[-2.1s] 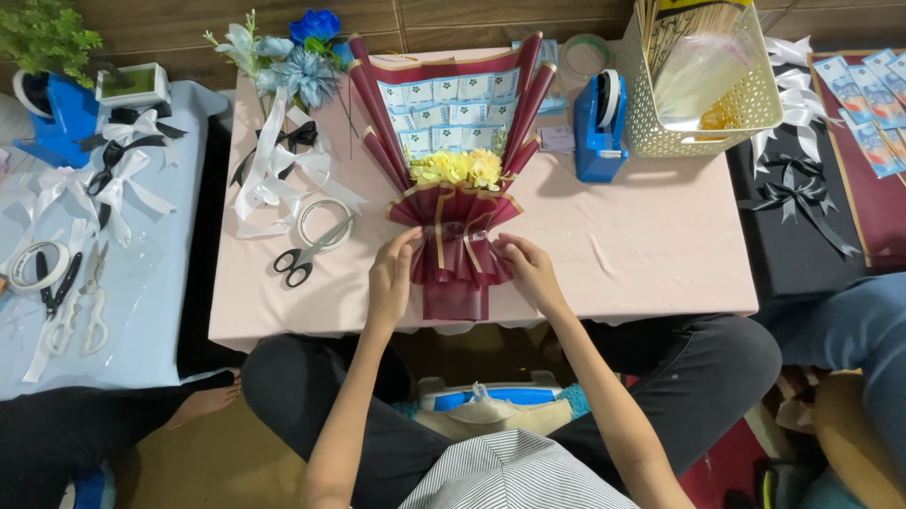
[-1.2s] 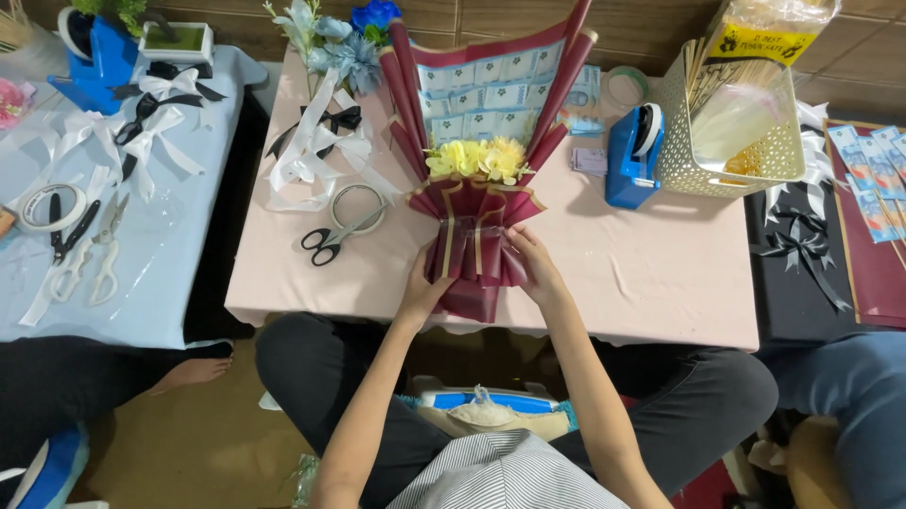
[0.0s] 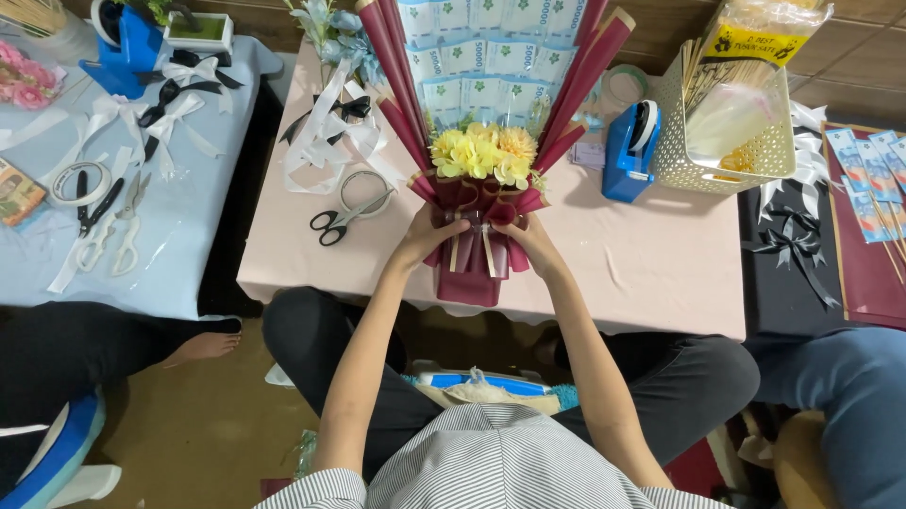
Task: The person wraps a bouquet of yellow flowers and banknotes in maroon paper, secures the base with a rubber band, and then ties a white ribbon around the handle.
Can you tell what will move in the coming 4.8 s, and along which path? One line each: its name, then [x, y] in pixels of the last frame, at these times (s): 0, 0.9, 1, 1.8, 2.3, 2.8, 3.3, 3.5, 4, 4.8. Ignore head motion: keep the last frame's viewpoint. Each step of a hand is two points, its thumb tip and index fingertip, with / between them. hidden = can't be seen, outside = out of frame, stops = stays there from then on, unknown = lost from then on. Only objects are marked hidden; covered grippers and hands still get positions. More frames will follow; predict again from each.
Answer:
maroon-wrapped money and flower bouquet: [484, 153] [470, 173] [468, 172] [468, 173] [470, 173] stops
left hand: [479, 224]/[456, 188] [466, 233]/[443, 229] [462, 226]/[443, 228] [448, 228]/[427, 222] [448, 227]/[426, 222] [447, 229]/[425, 223] [422, 233]/[409, 235] [481, 235]/[485, 228] [497, 233]/[491, 224] [457, 231]/[439, 244]
right hand: [490, 222]/[501, 191] [558, 211]/[563, 186] [552, 193]/[551, 174] [512, 192]/[510, 189] [518, 190]/[511, 174] [519, 192]/[509, 189] [534, 189]/[520, 178] [524, 191]/[509, 188] [519, 194]/[499, 189] [491, 235]/[494, 243]

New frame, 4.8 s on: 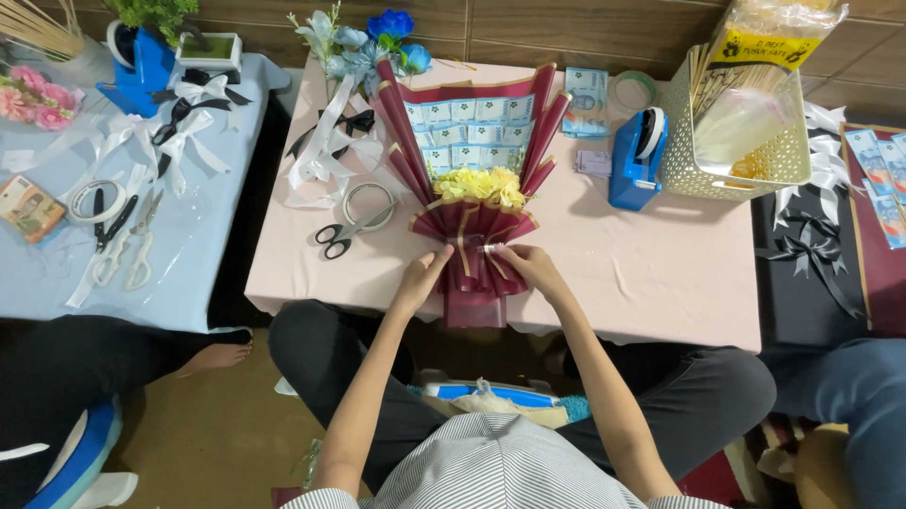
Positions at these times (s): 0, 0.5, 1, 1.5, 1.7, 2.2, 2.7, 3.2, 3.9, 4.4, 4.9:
maroon-wrapped money and flower bouquet: [476, 185] [487, 150] [498, 157] [494, 161] [493, 162] [480, 173] [503, 180] [493, 162] stops
white ribbon strip: hidden hidden hidden hidden hidden hidden [348, 170] [347, 153] [456, 179] [531, 224] [516, 257]
left hand: [455, 244]/[440, 255] [478, 245]/[468, 219] [473, 259]/[463, 213] [470, 257]/[463, 226] [473, 251]/[463, 230] [465, 240]/[447, 228] [365, 210]/[370, 195] [350, 168]/[354, 162] [459, 175]/[457, 187] [477, 222]/[487, 226] [498, 248]/[509, 255]
right hand: [492, 247]/[496, 254] [488, 237]/[514, 205] [486, 248]/[506, 210] [484, 241]/[495, 212] [487, 234]/[501, 207] [480, 224]/[495, 214] [512, 237]/[537, 214] [505, 224]/[531, 201] [466, 181]/[463, 147] [559, 232]/[545, 233] [520, 264]/[521, 261]

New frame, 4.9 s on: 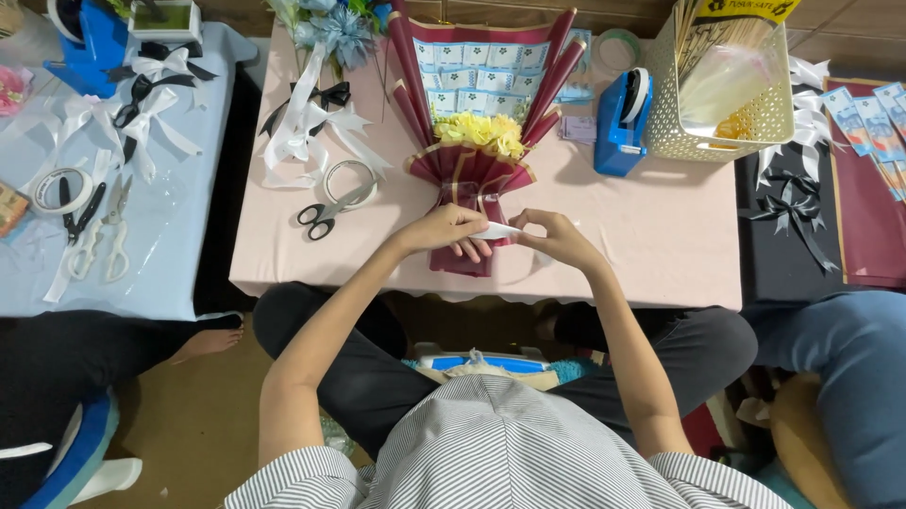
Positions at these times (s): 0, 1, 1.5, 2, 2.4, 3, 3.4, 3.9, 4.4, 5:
white ribbon strip: [507, 232] [556, 225] [537, 224] [537, 246] [512, 217] [508, 202] [511, 200] [510, 197] [510, 197] [493, 198]
left hand: [488, 224]/[499, 230] [475, 249]/[433, 194] [468, 251]/[463, 220] [480, 247]/[471, 215] [468, 250]/[445, 217] [434, 203]/[415, 183] [430, 194]/[424, 179] [398, 198]/[396, 186] [474, 210]/[469, 189] [500, 227]/[488, 187]
right hand: [511, 239]/[512, 235] [554, 219]/[552, 217] [524, 213]/[518, 204] [495, 221]/[485, 205] [532, 216]/[527, 212] [530, 189]/[531, 190] [533, 189]/[532, 192] [541, 185]/[541, 189] [516, 187]/[516, 192] [507, 188]/[504, 192]

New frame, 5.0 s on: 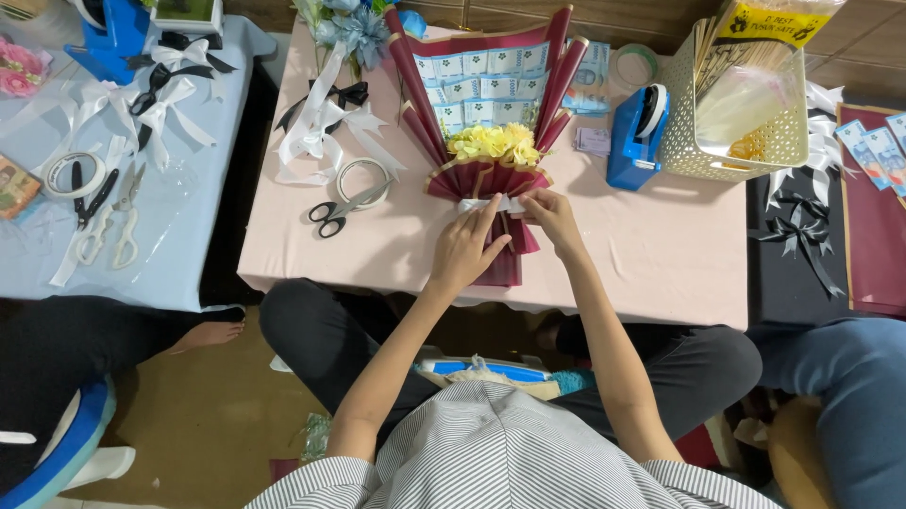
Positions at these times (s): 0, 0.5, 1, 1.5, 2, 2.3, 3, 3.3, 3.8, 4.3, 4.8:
white ribbon strip: [505, 205] [499, 206] [498, 205] [514, 207] [534, 215] [502, 204] [507, 207] [507, 207] [505, 209] [504, 207] [512, 210]
left hand: [511, 235]/[501, 194] [508, 246]/[500, 214] [511, 249]/[495, 211] [520, 239]/[499, 212] [498, 215]/[500, 210] [496, 217]/[502, 214] [498, 217]/[504, 218] [495, 217]/[504, 216] [498, 215]/[507, 210] [500, 212]/[507, 194] [499, 213]/[511, 192]
right hand: [519, 196]/[516, 199] [520, 195]/[517, 200] [512, 195]/[509, 199] [545, 198]/[537, 206] [585, 213]/[574, 204] [530, 210]/[507, 202] [535, 207]/[513, 199] [533, 209]/[510, 201] [524, 210]/[510, 209] [527, 210]/[511, 209] [563, 210]/[543, 191]

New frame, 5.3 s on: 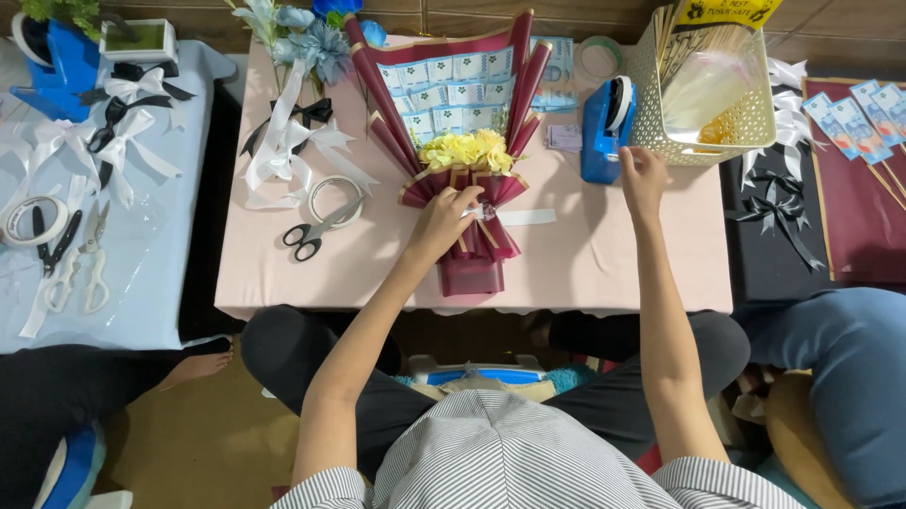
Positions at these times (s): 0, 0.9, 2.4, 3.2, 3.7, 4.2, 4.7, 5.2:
white ribbon strip: [495, 213] [500, 214] [481, 212] [474, 213] [473, 213] [472, 212] [472, 209] [482, 213]
left hand: [472, 218]/[481, 195] [474, 219]/[483, 197] [470, 217]/[479, 197] [470, 217]/[465, 206] [468, 217]/[465, 208] [468, 216]/[469, 203] [471, 212]/[471, 199] [469, 214]/[469, 209]
right hand: [622, 143]/[623, 145] [619, 140]/[619, 147] [505, 214]/[498, 207] [481, 208]/[477, 183] [479, 211]/[476, 184] [476, 209]/[475, 184] [478, 201]/[478, 180] [502, 196]/[499, 185]

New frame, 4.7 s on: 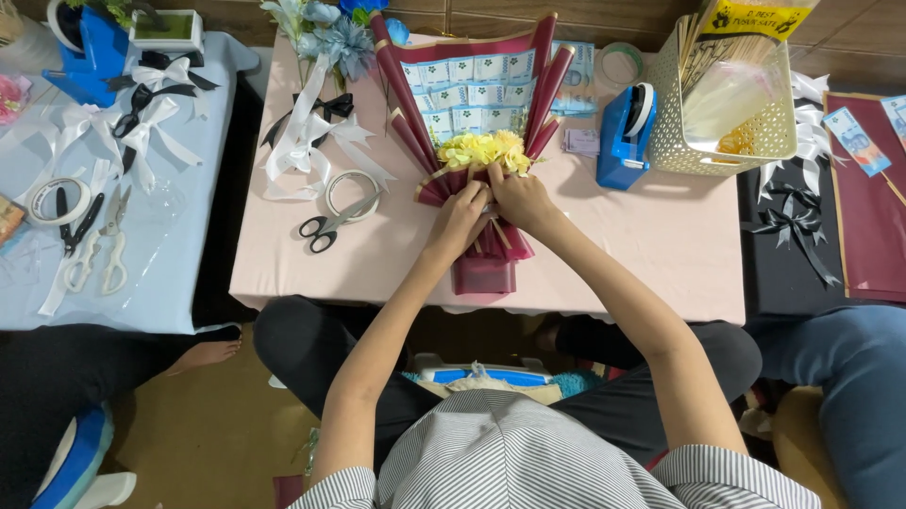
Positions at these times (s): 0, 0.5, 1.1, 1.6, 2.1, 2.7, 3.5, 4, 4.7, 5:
white ribbon strip: [490, 209] [500, 213] [498, 209] [500, 210] [491, 208] [492, 208] [484, 211] [476, 212] [471, 211] [468, 211]
left hand: [490, 211]/[490, 198] [488, 213]/[488, 209] [487, 214]/[485, 219] [456, 212]/[483, 201] [379, 253]/[393, 225] [533, 285]/[518, 238] [513, 302]/[517, 250] stops
right hand: [496, 201]/[497, 180] [522, 196]/[519, 186] [528, 219]/[511, 211] [564, 210]/[559, 195] [555, 221]/[562, 213] [559, 208]/[562, 211] [523, 208]/[526, 204] [488, 205]/[489, 202] [480, 207]/[488, 206] [477, 204]/[487, 213]

